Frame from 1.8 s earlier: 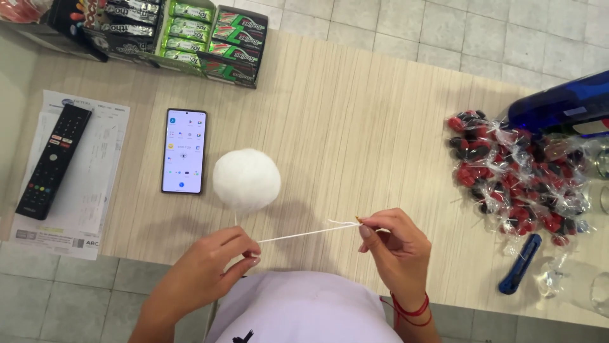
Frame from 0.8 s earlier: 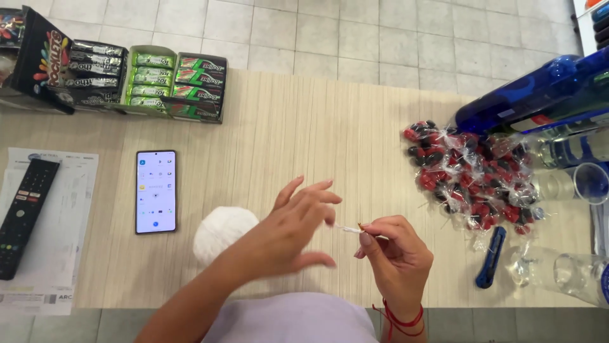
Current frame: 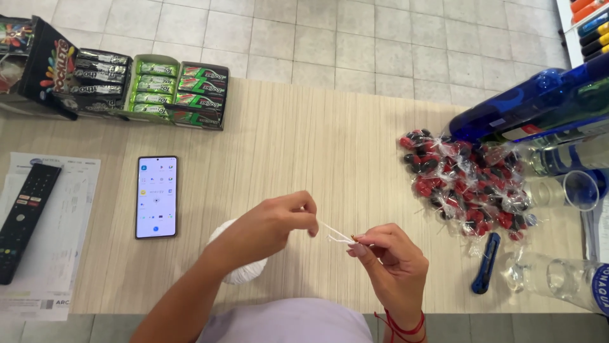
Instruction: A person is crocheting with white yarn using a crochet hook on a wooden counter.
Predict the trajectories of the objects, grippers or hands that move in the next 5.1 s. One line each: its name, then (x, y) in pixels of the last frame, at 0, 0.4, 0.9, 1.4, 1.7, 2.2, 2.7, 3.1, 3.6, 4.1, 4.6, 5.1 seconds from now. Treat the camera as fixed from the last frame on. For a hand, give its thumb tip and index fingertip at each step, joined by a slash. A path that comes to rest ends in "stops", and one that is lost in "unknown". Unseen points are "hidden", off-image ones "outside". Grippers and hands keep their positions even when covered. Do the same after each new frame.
gold crochet hook: (362, 241) (359, 236) (356, 231) (354, 237) (359, 238) (385, 248) (389, 244) (387, 246) (387, 242) (385, 239) (383, 233) (368, 241)
left hand: (281, 222)/(307, 238) (345, 239)/(353, 230) (353, 238)/(347, 235) (341, 238)/(350, 209) (340, 239)/(349, 205) (338, 239)/(345, 208) (334, 236)/(331, 236) (338, 240)/(333, 233) (333, 234)/(334, 230) (326, 226)/(330, 231) (330, 240)/(336, 246) (338, 260)/(338, 260)
right hand: (355, 246)/(356, 240) (344, 240)/(344, 235) (352, 238)/(352, 233) (346, 239)/(349, 235) (352, 233)/(353, 232) (359, 235)/(356, 234) (365, 235)/(355, 231) (357, 229)/(355, 232) (357, 223)/(348, 233) (359, 224)/(348, 234) (363, 233)/(353, 243) (352, 246)/(348, 255)

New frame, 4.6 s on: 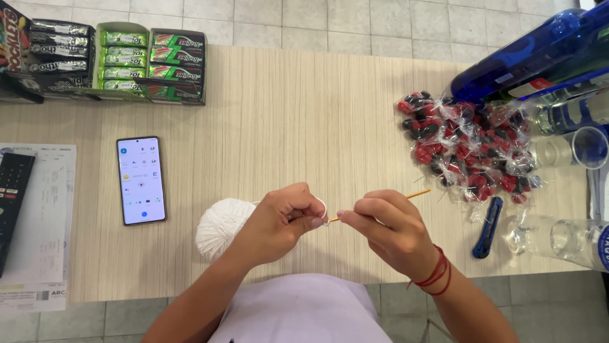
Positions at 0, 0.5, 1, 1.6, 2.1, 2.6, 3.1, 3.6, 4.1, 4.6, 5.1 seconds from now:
gold crochet hook: (378, 206) (361, 215) (343, 215) (344, 207) (356, 216) (381, 217) (367, 217) (344, 225) (341, 208) (342, 215) (378, 218)
left hand: (322, 216)/(328, 222) (331, 236)/(331, 236) (330, 227)/(335, 211) (329, 222)/(336, 201) (326, 229)/(335, 212) (316, 224)/(325, 216) (315, 231)/(325, 232) (324, 236)/(336, 221) (310, 207)/(335, 191) (322, 236)/(335, 214) (317, 240)/(335, 212)
right hand: (356, 207)/(346, 218) (344, 222)/(340, 231) (340, 222)/(336, 216) (336, 215)/(335, 208) (342, 209)/(342, 210) (359, 212)/(345, 210) (346, 219)/(336, 226) (341, 229)/(330, 223) (337, 213)/(332, 208) (337, 214)/(339, 211) (362, 212)/(347, 210)

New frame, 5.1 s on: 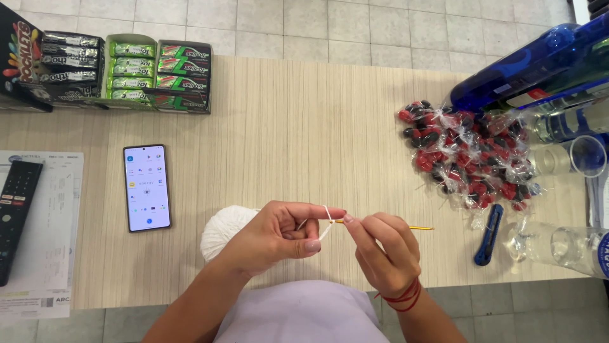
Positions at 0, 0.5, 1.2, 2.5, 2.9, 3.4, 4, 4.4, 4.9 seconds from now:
gold crochet hook: (381, 225) (381, 216) (346, 230) (364, 223) (381, 224) (376, 216) (337, 224) (335, 222) (338, 209)
left hand: (321, 246)/(337, 219) (315, 243)/(328, 234) (321, 247)/(330, 236) (317, 244)/(330, 222) (311, 241)/(325, 224) (305, 238)/(325, 232) (315, 235)/(322, 224) (313, 228)/(321, 214) (294, 208)/(328, 190)
right hand: (365, 220)/(350, 218) (355, 222)/(347, 223) (343, 230)/(333, 229) (340, 212)/(342, 215) (347, 219)/(345, 218) (354, 217)/(344, 222) (336, 227)/(326, 219) (331, 225)/(324, 217) (334, 213)/(329, 208)

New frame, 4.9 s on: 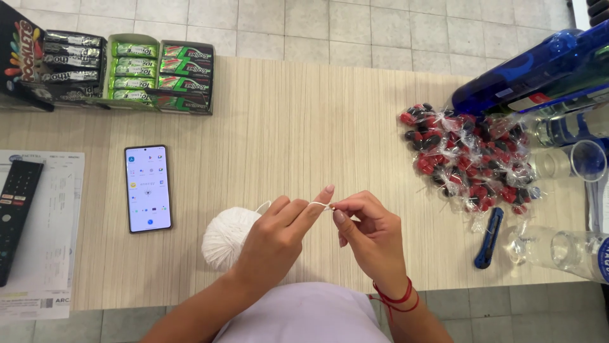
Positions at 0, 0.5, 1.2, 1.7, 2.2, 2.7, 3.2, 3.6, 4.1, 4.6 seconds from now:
gold crochet hook: (341, 211) (343, 219) (381, 222) (382, 217) (384, 221) (372, 217) (359, 225) (343, 237) (342, 224) (345, 218)
left hand: (297, 208)/(330, 191) (316, 245)/(331, 214) (311, 241)/(324, 222) (304, 234)/(324, 225) (302, 233)/(325, 224) (300, 229)/(323, 237) (306, 239)/(323, 248) (308, 238)/(326, 239) (307, 227)/(333, 214) (320, 246)/(333, 211)
right hand: (336, 214)/(332, 210) (338, 213)/(337, 214) (350, 215)/(347, 216) (349, 219)/(346, 217) (349, 217)/(345, 218) (358, 218)/(343, 226) (339, 231)/(336, 241) (335, 234)/(329, 236) (335, 227)/(331, 225) (340, 220)/(340, 219)

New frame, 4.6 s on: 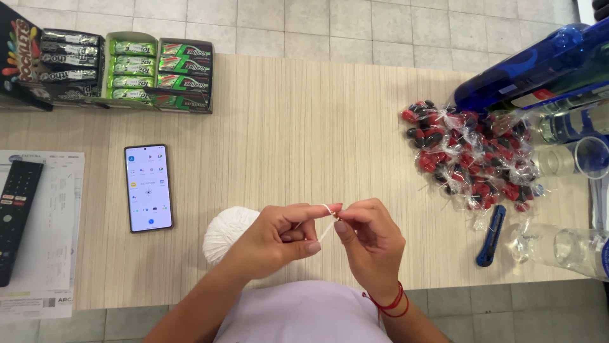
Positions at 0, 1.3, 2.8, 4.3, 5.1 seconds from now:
gold crochet hook: (344, 218) (380, 217) (347, 215) (384, 213) (386, 216)
left hand: (319, 246)/(333, 210) (306, 245)/(331, 233) (321, 246)/(337, 214) (302, 244)/(329, 228) (305, 248)/(330, 234)
right hand: (340, 220)/(340, 219) (363, 217)/(352, 225) (342, 216)/(344, 215) (366, 212)/(351, 222) (365, 215)/(353, 224)

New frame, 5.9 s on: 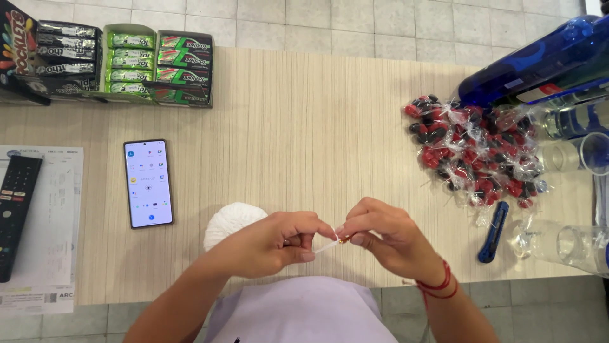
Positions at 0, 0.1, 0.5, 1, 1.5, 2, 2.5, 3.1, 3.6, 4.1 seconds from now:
gold crochet hook: (352, 236) (349, 231) (347, 223) (344, 219) (343, 216) (345, 209) (373, 219) (390, 219) (348, 213) (338, 214)
left hand: (311, 255)/(339, 241) (314, 249)/(334, 234) (298, 237)/(338, 215) (290, 225)/(341, 198) (305, 219)/(343, 199) (301, 208)/(337, 188) (320, 243)/(339, 202) (310, 247)/(332, 214) (315, 251)/(336, 213) (313, 244)/(328, 224)
right hand: (347, 234)/(337, 235) (352, 233)/(337, 232) (347, 225)/(339, 221) (343, 223)/(335, 214) (341, 220)/(336, 216) (342, 212)/(337, 211) (352, 205)/(348, 205) (355, 207)/(352, 208) (341, 217)/(339, 211) (333, 216)/(330, 212)

